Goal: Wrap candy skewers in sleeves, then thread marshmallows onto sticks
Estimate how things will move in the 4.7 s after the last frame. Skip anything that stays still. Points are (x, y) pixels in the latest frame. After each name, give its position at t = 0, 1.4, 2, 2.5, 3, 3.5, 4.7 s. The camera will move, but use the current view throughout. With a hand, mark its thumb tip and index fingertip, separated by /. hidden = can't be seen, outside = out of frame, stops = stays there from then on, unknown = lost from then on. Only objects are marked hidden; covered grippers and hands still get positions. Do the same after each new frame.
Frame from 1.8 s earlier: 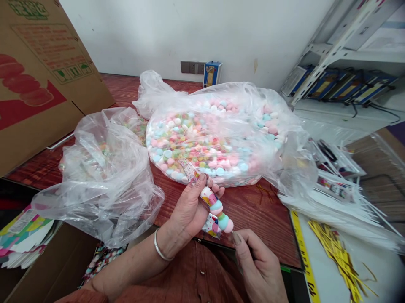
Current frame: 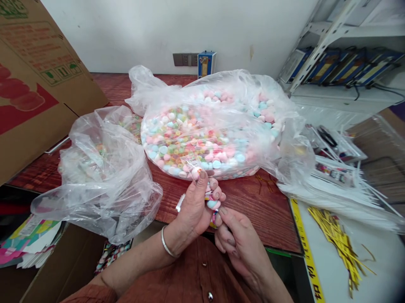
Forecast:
marshmallow candy skewer: (207, 193) (203, 184) (206, 177) (221, 176) (220, 186) (231, 197) (238, 183)
printed clear candy sleeve: (202, 185) (199, 178) (206, 177) (221, 176) (220, 186) (231, 197) (238, 183)
left hand: (208, 169)/(211, 180) (196, 161)/(201, 164) (219, 177)/(224, 186) (228, 196)/(239, 192) (235, 210)/(241, 208) (213, 195)/(220, 199) (231, 193)/(229, 195)
right hand: (221, 206)/(217, 224) (223, 211)/(217, 226) (223, 206)/(216, 211) (231, 200)/(227, 212) (231, 209)/(223, 221) (264, 192)/(258, 194) (230, 198)/(229, 205)

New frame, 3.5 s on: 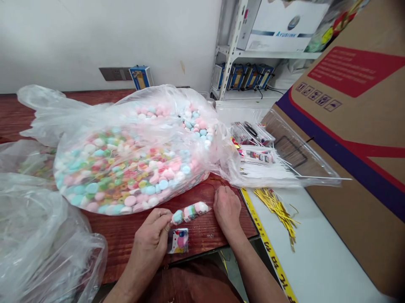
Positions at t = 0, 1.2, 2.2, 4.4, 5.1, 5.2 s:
marshmallow candy skewer: (188, 213) (191, 196) (186, 194) (176, 227) outside hidden
printed clear candy sleeve: (188, 213) (191, 196) (186, 194) (176, 227) outside hidden
gold twist tie: hidden hidden (181, 211) (178, 257) hidden hidden
left hand: (169, 220)/(178, 220) (183, 212)/(184, 212) (182, 211)/(184, 209) (187, 227)/(187, 210) outside outside
right hand: (220, 192)/(216, 195) (187, 214)/(188, 222) (182, 212)/(182, 221) (185, 252)/(189, 262) (171, 223)/(175, 222) (164, 239)/(166, 228)

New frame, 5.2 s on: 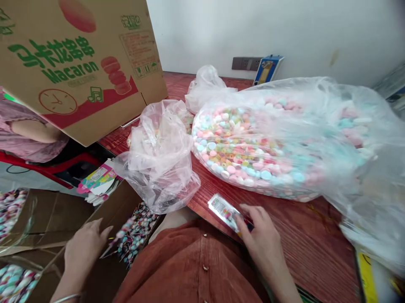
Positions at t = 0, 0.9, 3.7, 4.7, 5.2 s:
flat stack of printed sleeves: (227, 213) (232, 213) (258, 216) stops
large clear plastic tray cover: (288, 133) (288, 133) (283, 106) (286, 95) (279, 92)
crumpled clear bag of gummies: (159, 154) (159, 154) (159, 154) (159, 154) (152, 149)
left hand: (115, 219)/(109, 223) (223, 208)/(228, 204) (191, 124)/(192, 124) (212, 163)/(213, 164) (173, 140)/(173, 144)
right hand: (239, 214)/(241, 208) (239, 222)/(238, 210) (208, 192)/(214, 177) (225, 175)/(222, 170) (228, 161)/(223, 159)

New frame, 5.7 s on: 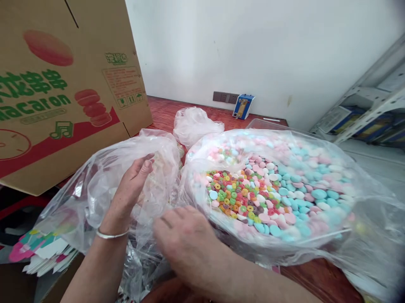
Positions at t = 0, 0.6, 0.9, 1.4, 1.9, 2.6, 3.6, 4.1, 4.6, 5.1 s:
large clear plastic tray cover: (266, 149) (266, 149) (266, 149) (271, 147) (276, 148) (274, 147) (284, 145) stops
crumpled clear bag of gummies: (123, 198) (133, 198) (150, 177) stops
left hand: (151, 161)/(154, 154) (175, 175)/(170, 172) (202, 195)/(203, 196) (206, 191)/(209, 190) (213, 160)/(213, 149) (209, 162)/(209, 154) (228, 150)/(232, 150) (222, 157)/(230, 158) (218, 160)/(225, 161) (219, 164)/(226, 168)
right hand: (164, 233)/(165, 233) (239, 193)/(243, 196) (234, 206)/(231, 202) (243, 194)/(240, 198) (227, 184)/(221, 184) (219, 176)/(216, 181) (242, 160)/(247, 166) (242, 177)/(240, 181) (253, 173)/(248, 176) (251, 163)/(247, 170)

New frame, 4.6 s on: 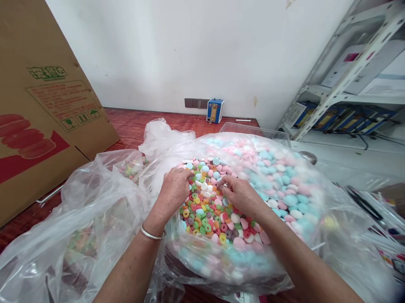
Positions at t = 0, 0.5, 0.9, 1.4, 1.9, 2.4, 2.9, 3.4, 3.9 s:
left hand: (185, 179)/(194, 178) (186, 184)/(195, 185) (180, 188)/(191, 193) (176, 172)/(181, 162) (193, 172)/(199, 167) (192, 178)/(199, 171) (204, 205)/(220, 200) (217, 203)/(232, 195) (207, 195)/(210, 189)
right hand: (223, 187)/(220, 190) (218, 178)/(216, 185) (209, 182)/(208, 188) (206, 179)/(201, 181) (217, 170)/(213, 172) (205, 174)/(201, 174) (233, 225)/(222, 214) (236, 193)/(231, 192) (271, 186)/(263, 192)

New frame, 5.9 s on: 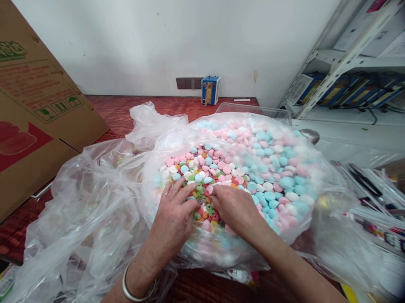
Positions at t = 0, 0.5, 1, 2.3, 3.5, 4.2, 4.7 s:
handful of gummy rings: hidden (245, 195) (210, 193) (229, 197) hidden hidden (287, 205)
left hand: (188, 206)/(199, 209) (196, 196)/(201, 193) (202, 192)/(205, 190) (181, 200)/(193, 198) (197, 207)/(213, 205) (214, 214)/(229, 212) (226, 232)/(240, 234)
right hand: (216, 196)/(218, 203) (242, 179)/(234, 185) (209, 186)/(214, 203) (223, 181)/(220, 185) (243, 192)/(238, 188) (245, 202)/(243, 209) (284, 190)/(274, 196)

